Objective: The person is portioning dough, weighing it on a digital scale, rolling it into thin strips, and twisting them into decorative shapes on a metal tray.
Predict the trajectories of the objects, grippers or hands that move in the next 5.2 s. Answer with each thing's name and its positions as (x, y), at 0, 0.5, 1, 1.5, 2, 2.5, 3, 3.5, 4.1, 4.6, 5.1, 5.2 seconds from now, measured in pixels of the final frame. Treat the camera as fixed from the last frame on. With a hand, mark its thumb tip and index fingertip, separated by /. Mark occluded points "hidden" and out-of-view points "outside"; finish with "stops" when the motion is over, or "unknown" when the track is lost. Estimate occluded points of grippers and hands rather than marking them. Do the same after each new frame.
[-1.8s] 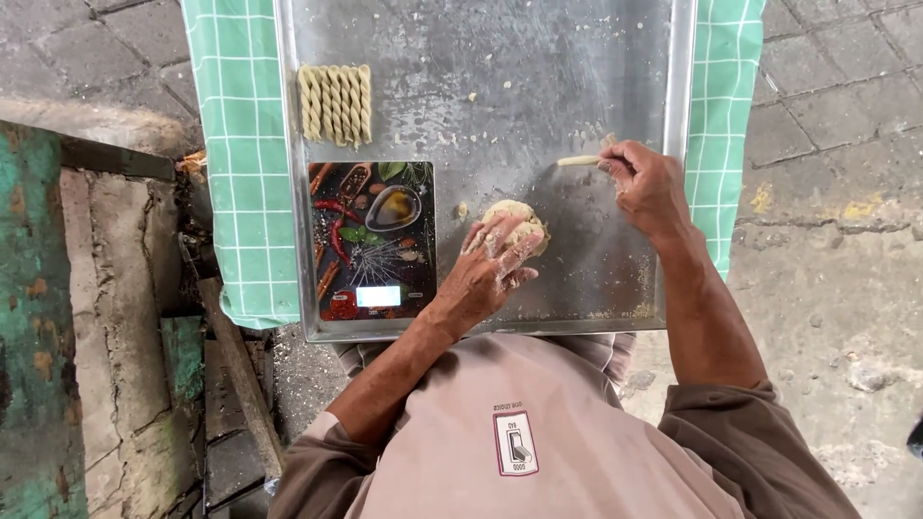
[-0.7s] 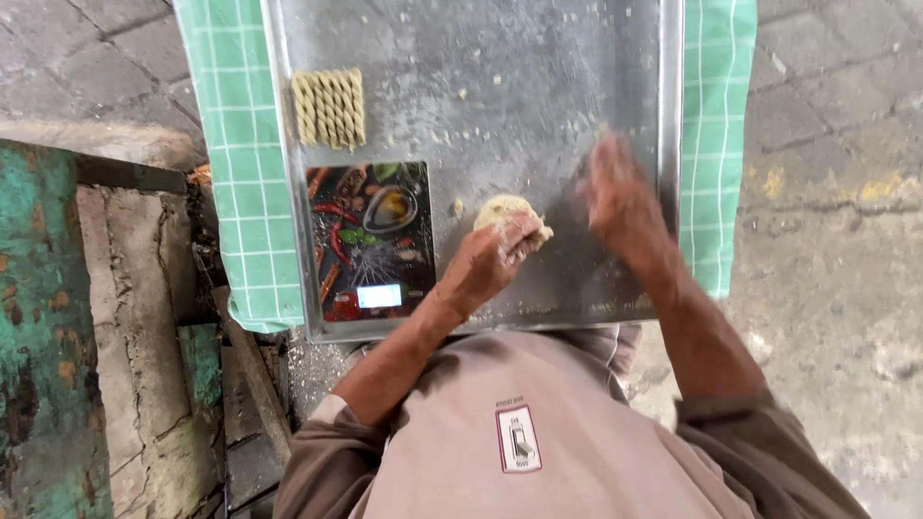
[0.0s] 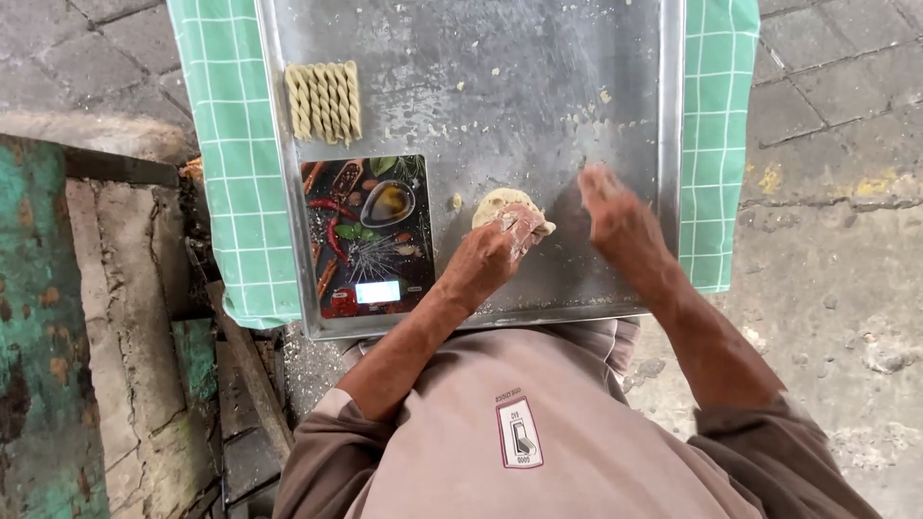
small dough strip: hidden hidden (551, 235) (548, 221) (536, 236) (531, 237) (525, 231) (526, 233) (525, 233) (533, 236) (521, 237) (531, 226)
left hand: (522, 250)/(513, 248) (524, 244)/(525, 226) (537, 245)/(543, 223) (550, 227)/(547, 203) (536, 238)/(539, 233) (532, 234)/(531, 235) (521, 237)/(518, 222) (516, 229)/(515, 242) (524, 235)/(525, 226) (531, 242)/(534, 243) (523, 230)/(523, 221) (531, 237)/(533, 217)
right hand: (590, 199)/(582, 175) (564, 142)/(553, 105) (552, 256)/(554, 228) (550, 232)/(544, 209) (546, 252)/(548, 225) (540, 244)/(540, 224) (523, 247)/(529, 220) (527, 239)/(525, 222) (530, 237)/(528, 226) (541, 245)/(542, 220) (538, 227)/(525, 234) (546, 215)/(545, 205)

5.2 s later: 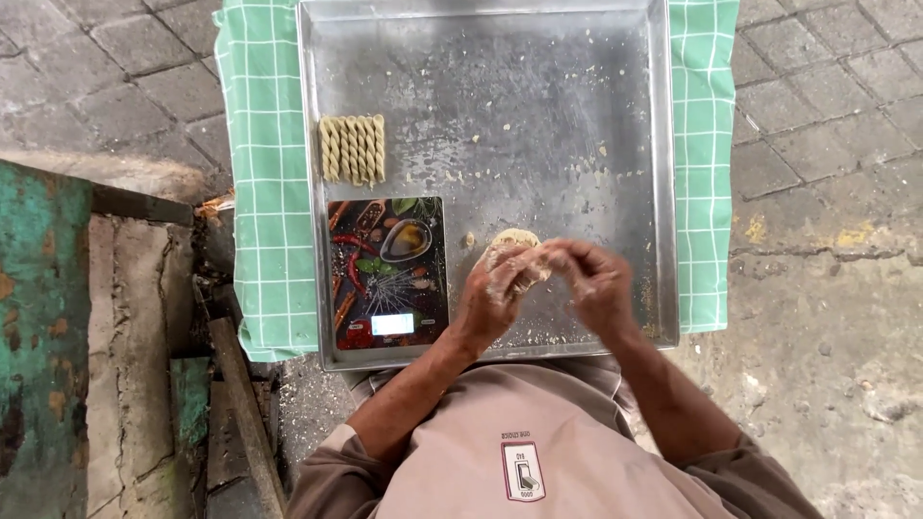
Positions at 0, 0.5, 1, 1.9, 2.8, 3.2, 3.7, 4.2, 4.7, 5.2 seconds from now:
small dough strip: (539, 264) hidden hidden hidden hidden hidden (593, 203) (590, 192) (588, 182) (586, 173)
left hand: (539, 275)/(541, 255) (545, 298)/(545, 253) (551, 302)/(545, 253) (463, 288)/(516, 279) (452, 242)/(495, 161) (324, 232)/(330, 168) (312, 225)/(302, 214) (325, 229)/(306, 220) (315, 228)/(311, 217) (315, 229)/(308, 215)
right hand: (552, 254)/(551, 245) (549, 175)/(559, 132) (557, 225)/(558, 185) (505, 317)/(514, 207) (522, 258)/(512, 222) (590, 254)/(579, 200) (552, 146)/(562, 91) (554, 219)/(556, 175) (561, 212)/(581, 166) (549, 118)/(568, 63)

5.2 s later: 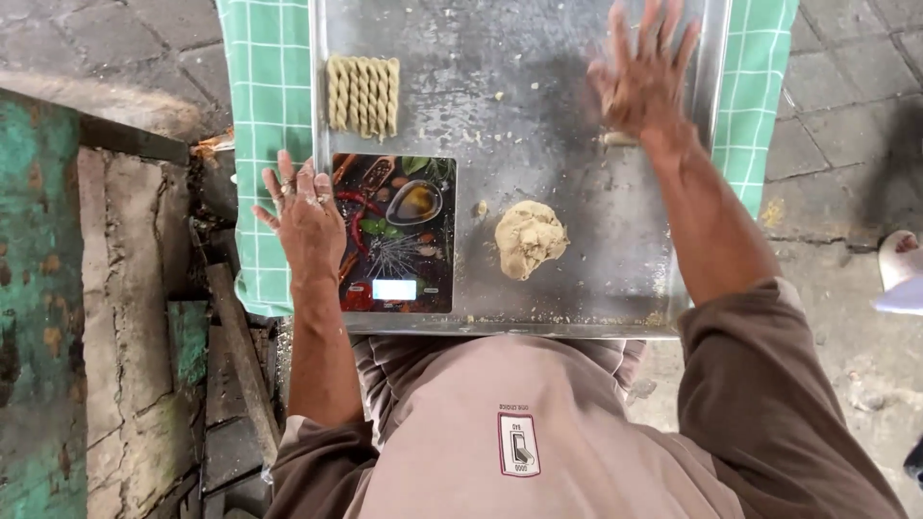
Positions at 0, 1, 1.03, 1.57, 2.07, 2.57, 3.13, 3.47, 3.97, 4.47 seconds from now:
small dough strip: (620, 138) (607, 135) (607, 135) hidden hidden hidden hidden (600, 150) hidden hidden
right hand: (589, 72)/(617, 6) (592, 81)/(610, 30) (592, 81)/(610, 30) (586, 149)/(603, 102) (575, 189)/(594, 142) unknown

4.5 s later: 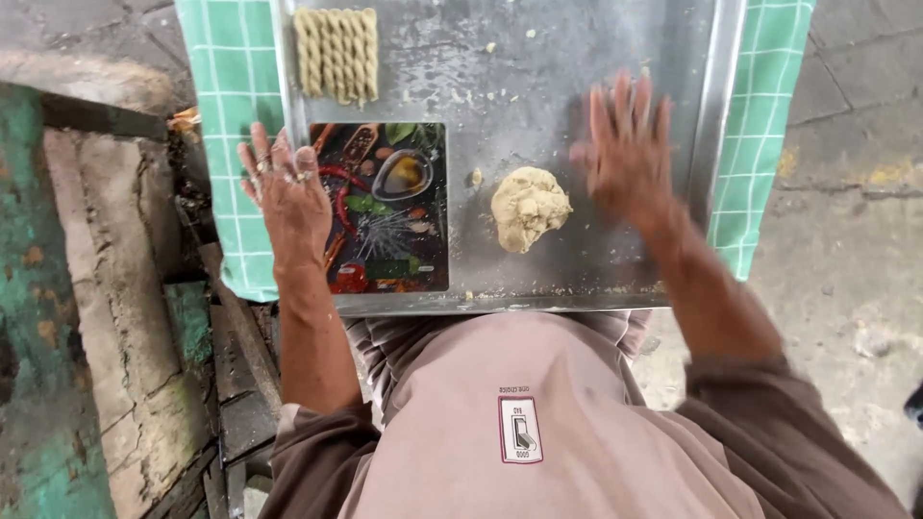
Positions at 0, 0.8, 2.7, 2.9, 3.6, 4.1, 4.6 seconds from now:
small dough strip: hidden hidden (615, 103) (616, 78) (621, 129) (630, 120) (547, 201)
left hand: (306, 152)/(280, 128) (309, 156)/(282, 130) (314, 158)/(280, 131) (316, 158)/(284, 130) (293, 167)/(280, 126) (441, 206)/(466, 197) (519, 220)/(527, 208)
right hand: (573, 141)/(597, 85) (567, 101)/(588, 42) (594, 37)/outside outside (623, 141)/(623, 113) (644, 116)/(626, 102) (570, 189)/(550, 182)

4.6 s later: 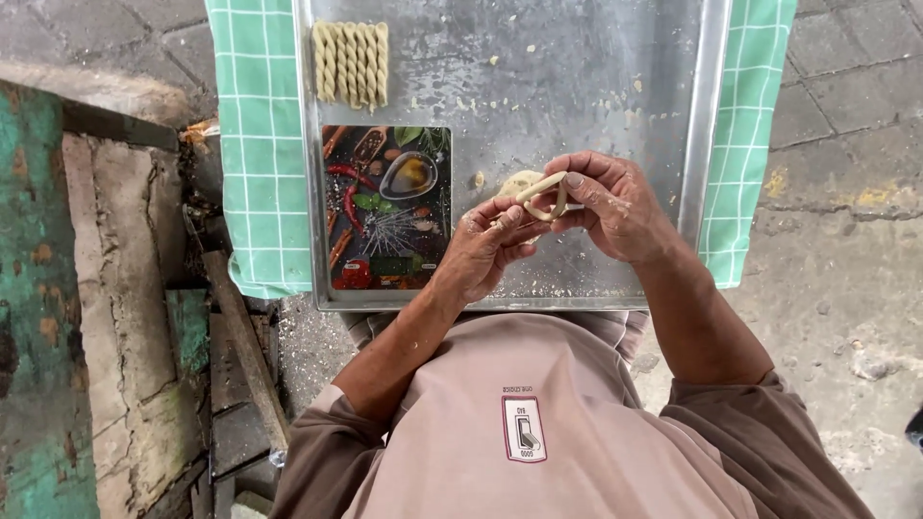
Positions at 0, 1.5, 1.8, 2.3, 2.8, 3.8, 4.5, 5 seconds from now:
small dough strip: (547, 192) (526, 217) (514, 210) (518, 212) (517, 213) (514, 217) (517, 210) (517, 206)
left hand: (520, 212)/(528, 202) (510, 217)/(509, 211) (492, 210)/(496, 202) (496, 214)/(499, 202) (487, 207)/(488, 203) (489, 208)/(491, 206) (488, 208)/(491, 205) (482, 209)/(484, 200)
right hand: (568, 178)/(550, 173) (539, 211)/(540, 203) (524, 230)/(527, 210) (532, 231)/(534, 222) (532, 237)/(539, 212) (529, 233)/(534, 210) (543, 209)/(548, 199) (547, 208)/(541, 196)

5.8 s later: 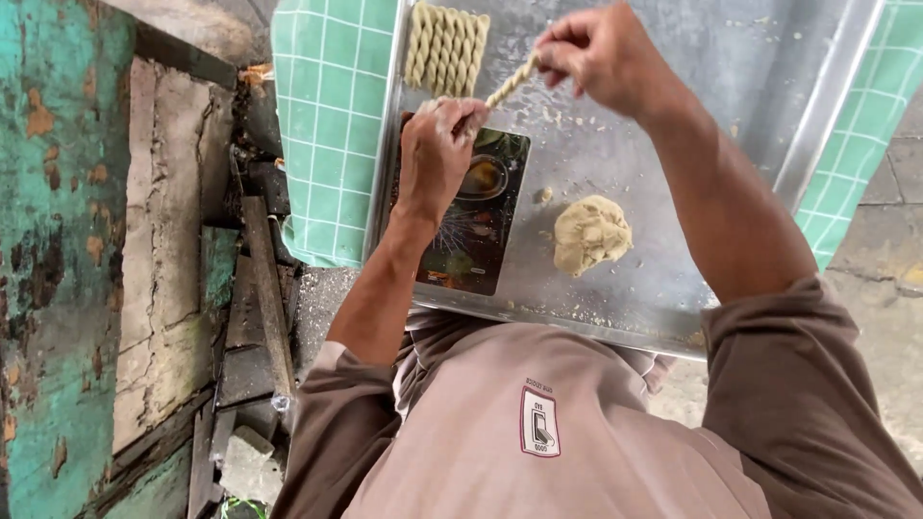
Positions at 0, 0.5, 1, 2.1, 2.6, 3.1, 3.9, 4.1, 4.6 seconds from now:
small dough strip: (509, 85) (490, 54) stops
left hand: (481, 120)/(480, 114) (474, 96)/(475, 101) (467, 100)/(475, 103) (465, 99)/(471, 100) (470, 99)/(468, 107) (468, 100)/(473, 93) (436, 110)/(446, 95) (407, 136)/(424, 108) (429, 169)/(444, 137)
right hand: (544, 55)/(537, 64) (495, 18)/(501, 28) (517, 27)/(514, 42) unknown

